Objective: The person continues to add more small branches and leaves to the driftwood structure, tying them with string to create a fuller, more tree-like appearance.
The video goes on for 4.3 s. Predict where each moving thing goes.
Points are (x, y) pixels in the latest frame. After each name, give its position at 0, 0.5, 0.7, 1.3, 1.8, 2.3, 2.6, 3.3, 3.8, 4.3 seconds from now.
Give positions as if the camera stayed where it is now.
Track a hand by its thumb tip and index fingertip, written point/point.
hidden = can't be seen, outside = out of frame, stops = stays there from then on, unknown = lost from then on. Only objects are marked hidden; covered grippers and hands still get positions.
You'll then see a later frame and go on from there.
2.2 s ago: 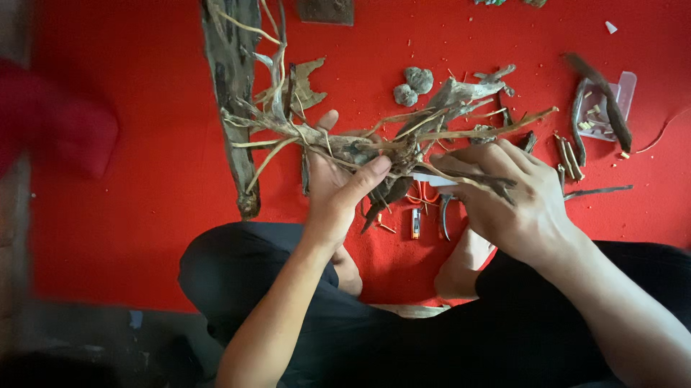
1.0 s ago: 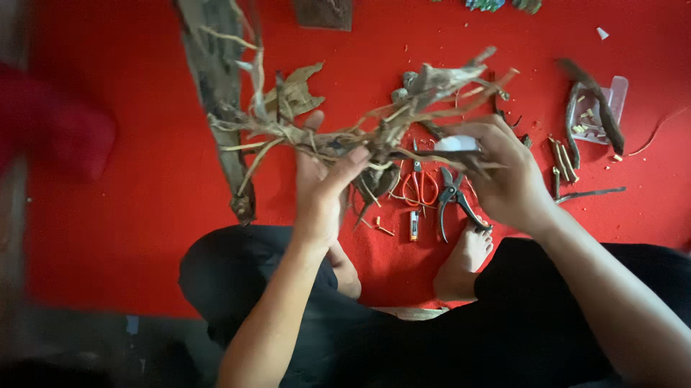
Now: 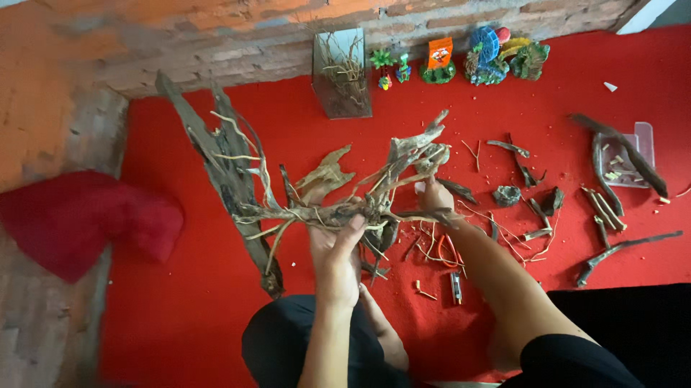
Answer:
driftwood tree structure with thin branches: (308, 214) (318, 211) (327, 207) (377, 181) (429, 164) (401, 133) (384, 144) (391, 178) (390, 176) (344, 170)
left hand: (368, 214)/(330, 182) (379, 219)/(329, 186) (387, 223)/(335, 181) (449, 247)/(402, 160) (485, 225)/(449, 122) (460, 172)/(407, 98) (447, 181)/(401, 111) (496, 241)/(417, 150) (467, 205)/(394, 135) (343, 192)/(365, 154)
right hand: (418, 193)/(425, 183) (416, 188)/(422, 184) (416, 187)/(426, 168) (444, 250)/(442, 231) (478, 259)/(472, 199) (462, 204)/(480, 175) (450, 213)/(453, 204) (478, 255)/(485, 225) (494, 220)/(481, 204) (523, 142)/(520, 124)

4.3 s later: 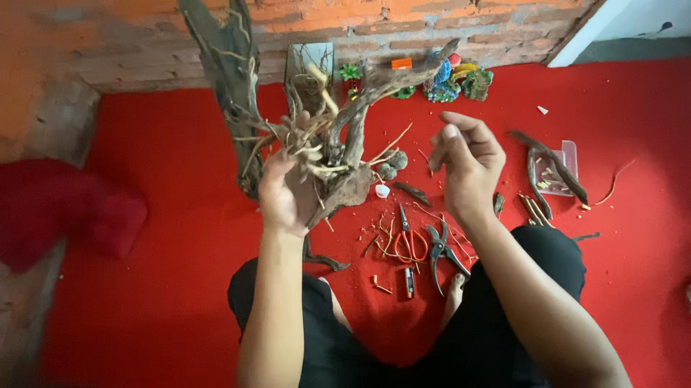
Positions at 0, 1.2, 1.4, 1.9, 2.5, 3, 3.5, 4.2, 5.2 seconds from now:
driftwood tree structure with thin branches: (297, 135) (254, 155) (248, 152) (240, 156) (250, 158) (258, 157) stops
small white glue bottle: (382, 191) (382, 191) (379, 187) (373, 147) (347, 177) (338, 177) (338, 178) (360, 172) (386, 182)
left hand: (294, 150)/(316, 126) (278, 174)/(253, 130) (290, 169)/(253, 129) (294, 161)/(244, 130) (306, 160)/(253, 133) (319, 160)/(263, 132) (333, 162)/(272, 129) (317, 158)/(269, 130) (310, 173)/(268, 135)
right hand: (446, 128)/(444, 115) (376, 197)/(389, 184) (375, 189)/(381, 183) (384, 162)/(386, 144) (364, 189)/(369, 160) (358, 189)/(358, 164) (358, 192)/(360, 167) (375, 184)/(378, 161) (384, 191)/(387, 178)

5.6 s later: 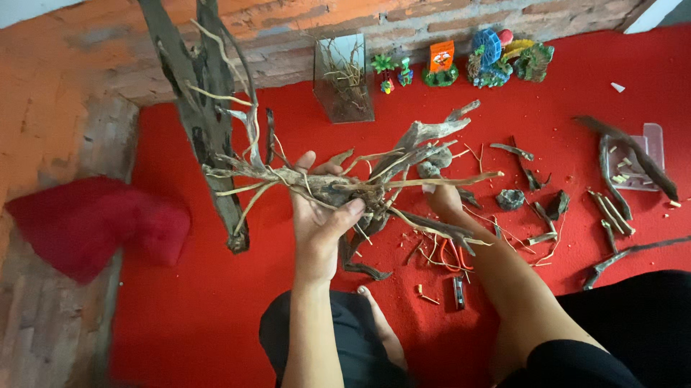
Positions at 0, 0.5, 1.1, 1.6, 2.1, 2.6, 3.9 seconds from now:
driftwood tree structure with thin branches: (308, 183) (310, 183) (319, 179) (379, 172) (407, 180) (418, 185) (416, 178)
left hand: (364, 205)/(313, 159) (379, 204)/(312, 159) (389, 206)/(336, 160) (453, 228)/(405, 169) (446, 221)/(421, 181) (453, 213)/(438, 176) (446, 211)/(438, 181)
right hand: (425, 194)/(431, 178) (416, 196)/(430, 174) (421, 360)/(418, 330) (434, 203)/(424, 182) (416, 202)/(413, 188) (424, 194)/(422, 185) (417, 196)/(422, 190)

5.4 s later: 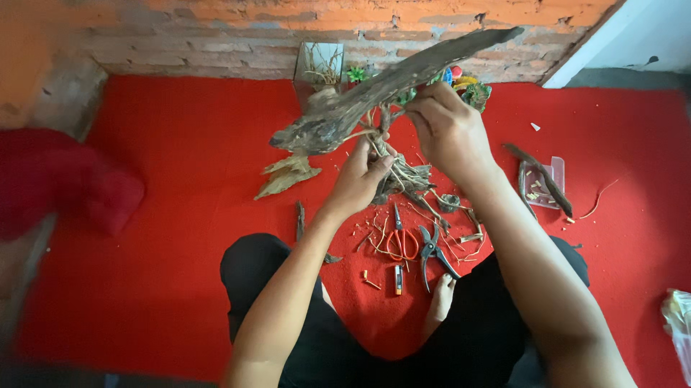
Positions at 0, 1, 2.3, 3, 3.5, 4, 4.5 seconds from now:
left hand: (389, 161)/(386, 138) (377, 149)/(375, 123) (392, 162)/(397, 141) (381, 151)/(381, 126) (380, 150)/(375, 123) (375, 144)/(375, 124) (375, 143)/(376, 123)
right hand: (410, 109)/(410, 112) (412, 110)/(411, 108) (466, 85)/(480, 97) (434, 101)/(435, 119) (393, 173)/(388, 151) (394, 164)/(388, 148) (387, 164)/(383, 149)

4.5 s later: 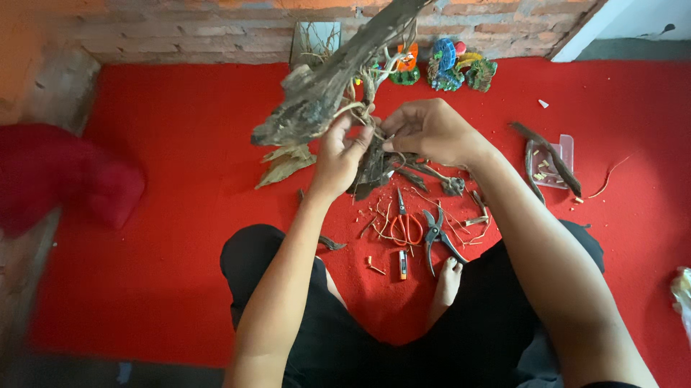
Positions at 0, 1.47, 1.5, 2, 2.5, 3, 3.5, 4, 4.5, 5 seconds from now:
driftwood tree structure with thin branches: (365, 116) (351, 113) (351, 114) (345, 114) (337, 120) (339, 127) (348, 134) (343, 129) (338, 129) (336, 130)
left hand: (373, 126)/(373, 105) (339, 111)/(361, 108) (338, 110)/(361, 108) (328, 116)/(353, 109) (316, 113)/(339, 125) (326, 121)/(343, 135) (361, 132)/(354, 131) (344, 129)/(353, 138) (340, 122)/(351, 137) (330, 114)/(348, 139)
right hand: (386, 148)/(382, 132) (373, 158)/(372, 134) (373, 158)/(372, 134) (370, 159)/(366, 138) (366, 170)/(360, 147) (371, 117)/(374, 108) (374, 122)/(369, 117) (371, 110)/(368, 108) (368, 104)/(363, 104) (365, 108)/(361, 106)

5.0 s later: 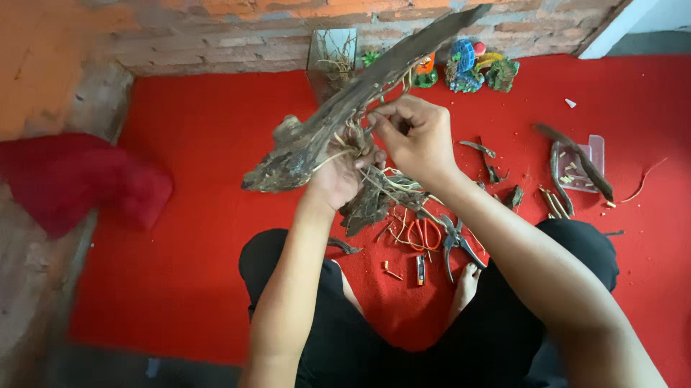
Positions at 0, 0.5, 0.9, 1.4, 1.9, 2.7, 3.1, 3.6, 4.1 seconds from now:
driftwood tree structure with thin branches: (348, 138) (345, 139) (353, 139) (354, 141) (359, 142) (369, 144) (362, 144) (361, 144) (355, 140)
left hand: (342, 122)/(360, 146) (338, 126)/(346, 151) (350, 130)/(364, 153) (350, 132)/(369, 153) (349, 132)/(363, 144) (341, 130)/(373, 142) (346, 130)/(369, 149) (308, 123)/(365, 144) (355, 132)/(360, 148)
right hand: (375, 116)/(372, 114) (423, 73)/(418, 70) (418, 77)/(434, 78) (410, 105)/(414, 101) (422, 80)/(435, 93) (431, 83)/(435, 71) (428, 80)/(444, 66) (427, 80)/(437, 58) (437, 66)/(447, 58)

